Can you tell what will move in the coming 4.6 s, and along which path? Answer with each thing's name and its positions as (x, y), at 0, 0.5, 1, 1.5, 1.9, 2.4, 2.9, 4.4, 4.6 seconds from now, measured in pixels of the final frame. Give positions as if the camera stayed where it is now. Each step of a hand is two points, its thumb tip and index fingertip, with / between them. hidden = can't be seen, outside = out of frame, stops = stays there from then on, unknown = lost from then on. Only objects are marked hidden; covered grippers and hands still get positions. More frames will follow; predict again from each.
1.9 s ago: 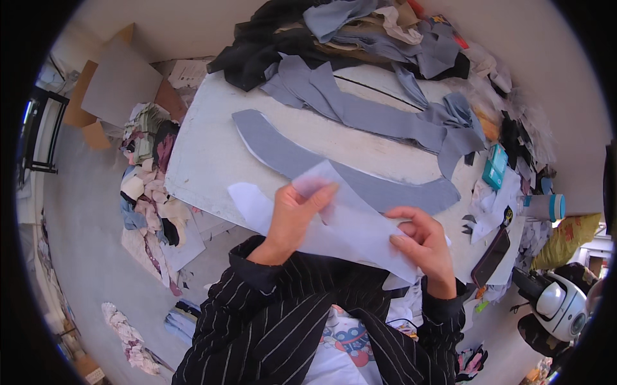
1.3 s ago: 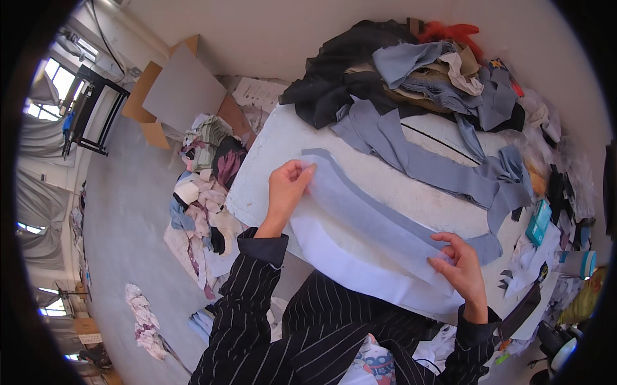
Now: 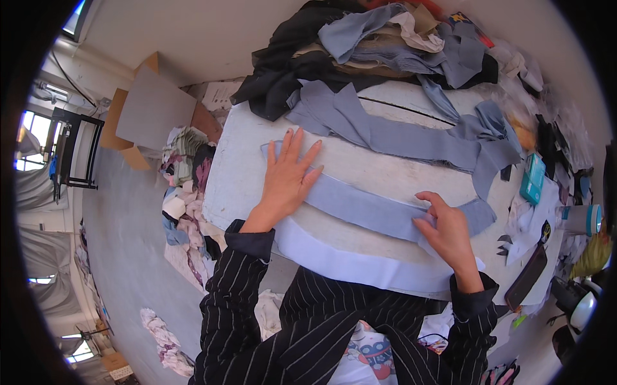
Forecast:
translucent white interfacing strip: (366, 209) (384, 217) (372, 213) (387, 215) (372, 205) stops
curved grey-blue fabric strip: (400, 138) (400, 138) (400, 138) (400, 138) (400, 138) (400, 138) (397, 135) (367, 223) (357, 212)
left hand: (319, 170)/(318, 143) (372, 208)/(380, 176) (403, 228)/(413, 191) (404, 232)/(412, 193) (403, 232)/(413, 194) (406, 229)/(418, 191) (340, 179)/(342, 168) (288, 174)/(291, 172) (276, 159)/(276, 160)
right hand: (417, 223)/(420, 198) (443, 228)/(448, 199) (443, 222)/(451, 194) (476, 228)/(487, 202) (491, 216)/(499, 205) (442, 160)/(443, 159) (361, 104)/(367, 103) (429, 262)/(436, 246) (413, 249)/(419, 233)

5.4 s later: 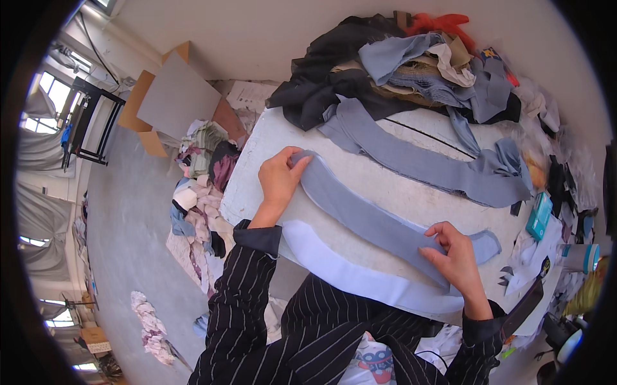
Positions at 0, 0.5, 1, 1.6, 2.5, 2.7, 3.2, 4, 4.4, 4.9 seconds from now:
curved grey-blue fabric strip: (376, 221) (381, 227) (394, 236) (396, 238) (398, 235) (394, 234) (389, 223) stops
translucent white interfacing strip: (366, 282) (366, 282) (366, 282) (366, 282) (366, 282) (366, 282) (366, 282) (387, 274) (378, 275) (353, 255)
left hand: (306, 162)/(297, 153) (334, 173)/(333, 150) (377, 217)/(385, 187) (407, 244)/(423, 208) (414, 254)/(432, 219) (414, 255)/(432, 219) (408, 228)/(418, 186) (307, 243)/(307, 229) (294, 234)/(292, 228) (315, 247)/(315, 243)
right hand: (423, 254)/(431, 238) (426, 247)/(432, 231) (437, 254)/(444, 233) (446, 248)/(455, 229) (487, 249)/(499, 232) (491, 240)/(495, 235) (497, 233)/(495, 231) (339, 258)/(345, 248) (338, 252)/(341, 237) (362, 260)/(361, 255)

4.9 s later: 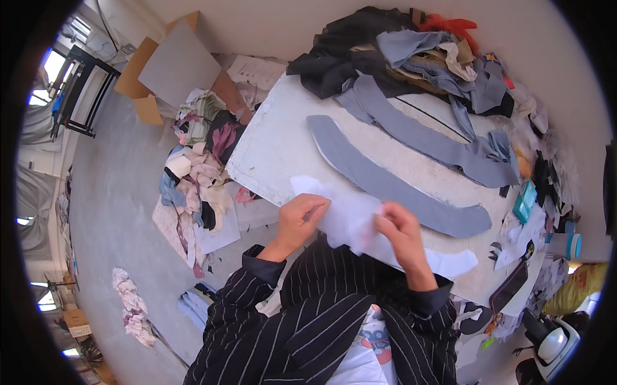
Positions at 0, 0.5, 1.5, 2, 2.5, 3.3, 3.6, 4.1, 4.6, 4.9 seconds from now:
translucent white interfacing strip: (357, 221) (405, 269) (393, 222) (377, 189) (376, 192) (388, 199) (398, 207) stops
left hand: (326, 208)/(325, 203) (308, 209)/(313, 203) (359, 161)/(364, 162) (316, 126)/(312, 129) (316, 126)/(308, 126) (359, 151)/(363, 125) (398, 196)/(408, 171) (396, 199)/(408, 170) (420, 226)/(433, 195) (416, 224)/(433, 195)
right hand: (374, 220)/(372, 216) (527, 340)/(524, 344) (440, 254)/(443, 220) (419, 222)/(423, 198) (421, 218)/(426, 194) (424, 212)/(430, 189) (428, 216)/(435, 192) (451, 223)/(462, 198) (473, 231)/(484, 210) (474, 231)/(486, 213)

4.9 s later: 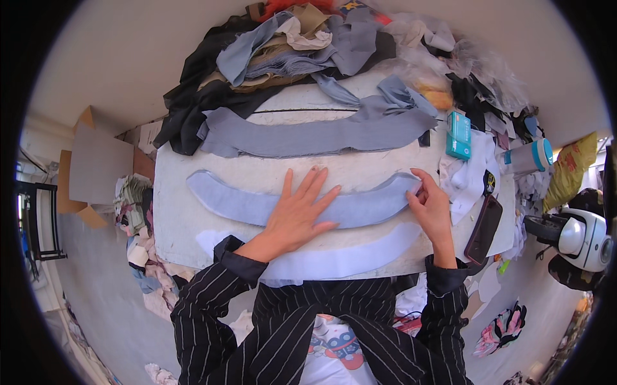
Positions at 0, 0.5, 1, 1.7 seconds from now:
left hand: (334, 226)/(337, 188) (334, 227)/(338, 188) (335, 226)/(337, 186) (234, 163)/(235, 153)
right hand: (408, 197)/(413, 171) (399, 173)/(397, 175) (308, 134)/(310, 129) (250, 122)/(250, 119)

